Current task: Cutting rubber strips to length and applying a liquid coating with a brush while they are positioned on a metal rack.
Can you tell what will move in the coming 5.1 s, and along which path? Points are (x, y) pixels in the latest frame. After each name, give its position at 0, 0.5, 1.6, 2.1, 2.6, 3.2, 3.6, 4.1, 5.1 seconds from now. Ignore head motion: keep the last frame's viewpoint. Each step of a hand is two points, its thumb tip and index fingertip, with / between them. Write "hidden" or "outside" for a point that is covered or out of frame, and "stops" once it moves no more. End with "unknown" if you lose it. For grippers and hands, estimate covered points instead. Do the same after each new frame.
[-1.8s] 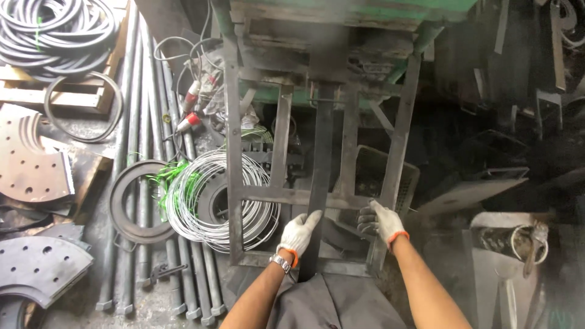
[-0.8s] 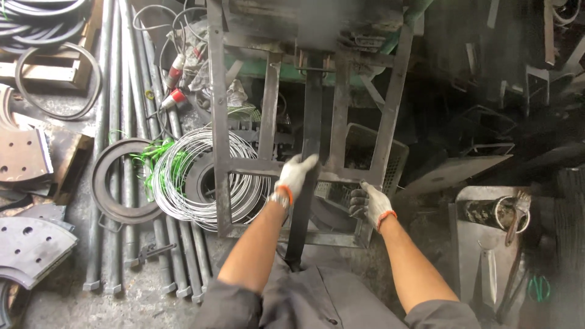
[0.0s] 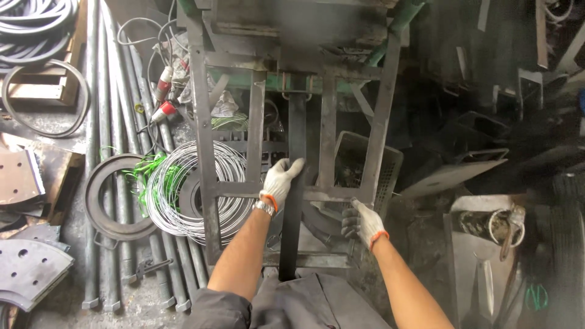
long black rubber strip: (295, 183) (295, 163) (297, 153) (290, 192) (286, 304) outside outside (305, 227) (305, 227)
wide steel mold cover with handle: (298, 59) (298, 59) (298, 59) (299, 61) (302, 134) (310, 175) (312, 159) (271, 161) (250, 151)
narrow steel mold channel with handle: (297, 83) (297, 83) (297, 83) (291, 109) (289, 212) (316, 279) (317, 217) (318, 157) (318, 157)
left hand: (304, 162)/(301, 166) (288, 146)/(301, 155) (298, 174)/(298, 179) (294, 221)/(289, 226) (283, 325)/(281, 314) (286, 289)/(288, 277) (278, 274)/(281, 270) (233, 280)/(249, 277) (207, 283)/(221, 277)
right hand: (355, 199)/(347, 214) (354, 196)/(347, 211) (295, 114)/(305, 91) (282, 125)/(297, 116) (280, 245)/(296, 231) (322, 311)/(333, 301) (306, 295)/(310, 310) (230, 309)/(239, 301) (325, 208)/(334, 210)

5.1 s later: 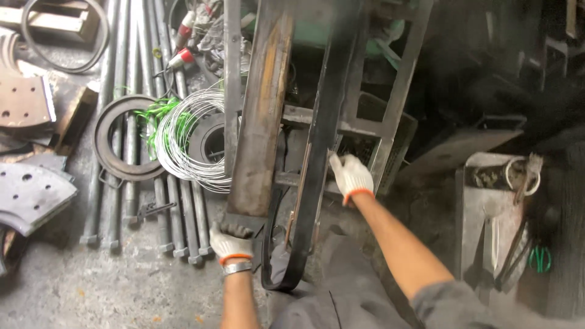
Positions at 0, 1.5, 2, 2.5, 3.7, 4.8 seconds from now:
long black rubber strip: (319, 155) (320, 106) (329, 69) (331, 60) (315, 131) (340, 40)
wide steel mold cover with handle: (262, 105) (251, 115) stops
left hand: (212, 222)/(226, 218) (318, 156)/(293, 145) (342, 82)/(331, 58) (340, 83)/(330, 64) (310, 153)/(301, 155) (366, 50)/(355, 58)

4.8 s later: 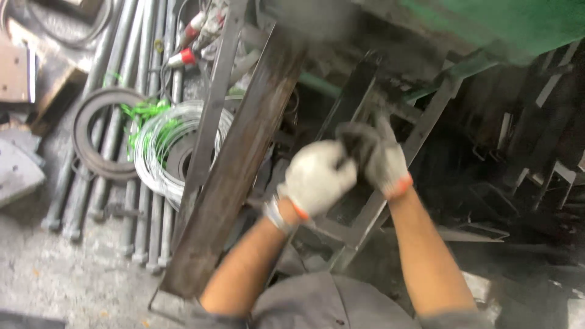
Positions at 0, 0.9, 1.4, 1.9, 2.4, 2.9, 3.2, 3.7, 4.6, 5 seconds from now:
long black rubber strip: (340, 119) (315, 158) (303, 181) (303, 181) (303, 181) (303, 181) (303, 181) (303, 181) (303, 181) (296, 206)
left hand: (357, 165)/(343, 166) (352, 88)/(336, 83) (298, 189)/(287, 188) (377, 277)/(374, 271) (391, 251)/(388, 245) (409, 264)/(406, 245) (393, 318)/(384, 300) outside outside (249, 269)/(251, 259)
right hand: (364, 136)/(347, 130) (366, 185)/(376, 182) (317, 190)/(320, 179) (353, 272)/(340, 257) (419, 246)/(416, 247) outside outside outside outside outside

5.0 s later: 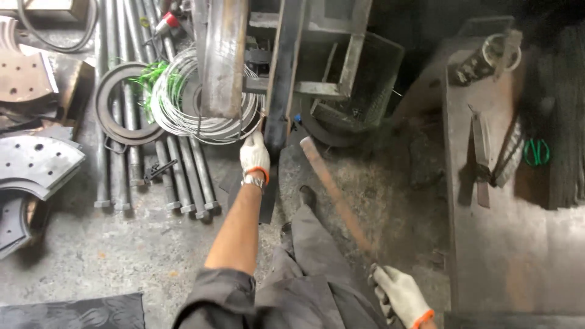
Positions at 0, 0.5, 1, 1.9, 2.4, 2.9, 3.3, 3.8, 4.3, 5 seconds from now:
long black rubber strip: (282, 82) (302, 104) (304, 98) (301, 89) (298, 93) (298, 100) (293, 93) (293, 90) (296, 94) (309, 74)
long flat rusty pry blade: (352, 224) (352, 233) (326, 227) (307, 204) (308, 199) (309, 203) (307, 200) (304, 199) (310, 198) (489, 262)
left hand: (258, 132)/(262, 136) (284, 170)/(288, 174) (302, 157)/(298, 167) (284, 113)/(287, 124) (284, 108)/(286, 121) (284, 112)/(284, 127) (284, 112)/(284, 131) (279, 107)/(285, 133) (279, 115)/(291, 121) (320, 148)/(300, 126)
right hand: (380, 269)/(376, 282) (377, 280)/(376, 295) (336, 268)/(333, 284) (313, 245)/(303, 263) (310, 244)/(306, 260) (308, 242)/(304, 259) (303, 243)/(305, 255) (303, 241)/(305, 252) (309, 236)/(315, 237) (458, 285)/(457, 301)

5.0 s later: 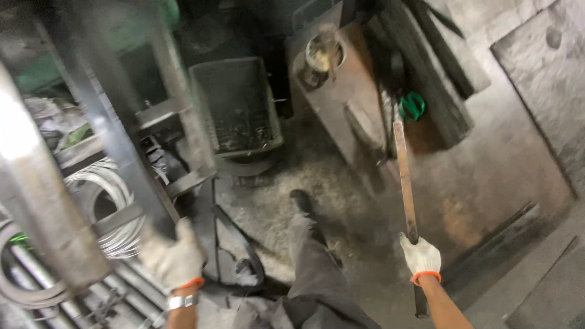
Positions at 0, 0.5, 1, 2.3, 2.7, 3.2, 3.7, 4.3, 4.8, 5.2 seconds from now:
long black rubber strip: (123, 160) (137, 179) outside (170, 113) (167, 112) (178, 115) (154, 93) (168, 61) (166, 81) (160, 60)
long flat rusty pry blade: (409, 206) (426, 163) (433, 162) stops
left hand: (185, 222)/(147, 218) (181, 226)/(158, 239) (54, 252)/(41, 289) (255, 232)/(242, 234) (225, 199)/(217, 205) (210, 208)/(186, 197) (174, 112)/(135, 110) outside (94, 17)/(99, 20) (181, 73)/(180, 49)
right hand: (401, 237)/(410, 249) (433, 189)/(445, 188) (194, 153)/(201, 154) (125, 72)/(126, 103) (136, 41)/(162, 80) (238, 159)/(245, 157) (223, 134)/(231, 132) (233, 154)/(242, 157) (179, 129)/(200, 133) (220, 119)/(228, 118)

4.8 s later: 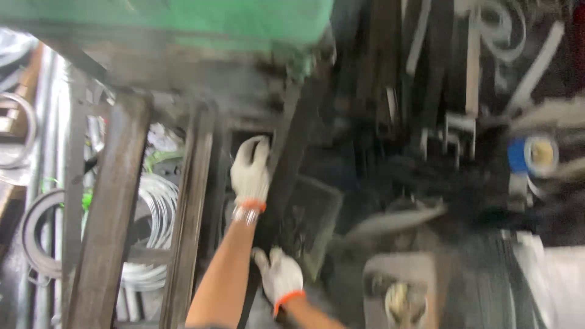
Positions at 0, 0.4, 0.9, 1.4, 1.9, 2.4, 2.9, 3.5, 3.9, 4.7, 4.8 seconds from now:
long black rubber strip: (277, 192) (289, 206) (277, 278) (268, 273) (279, 277) (279, 286) (276, 296) (273, 297) (280, 308) (284, 288) (284, 281)
green-handled scissors: outside outside outside outside outside outside outside outside outside outside (301, 318)
left hand: (264, 143)/(265, 138) (302, 255)/(317, 240) outside/(269, 315) outside/(256, 325) outside/(250, 321) (272, 290)/(274, 286) (268, 299)/(272, 278) (262, 306)/(271, 288) (266, 326)/(274, 316) stops
right hand: (258, 253)/(272, 261) (300, 279)/(307, 272) outside outside outside outside outside outside outside (294, 321)/(296, 314) (296, 309)/(300, 302)

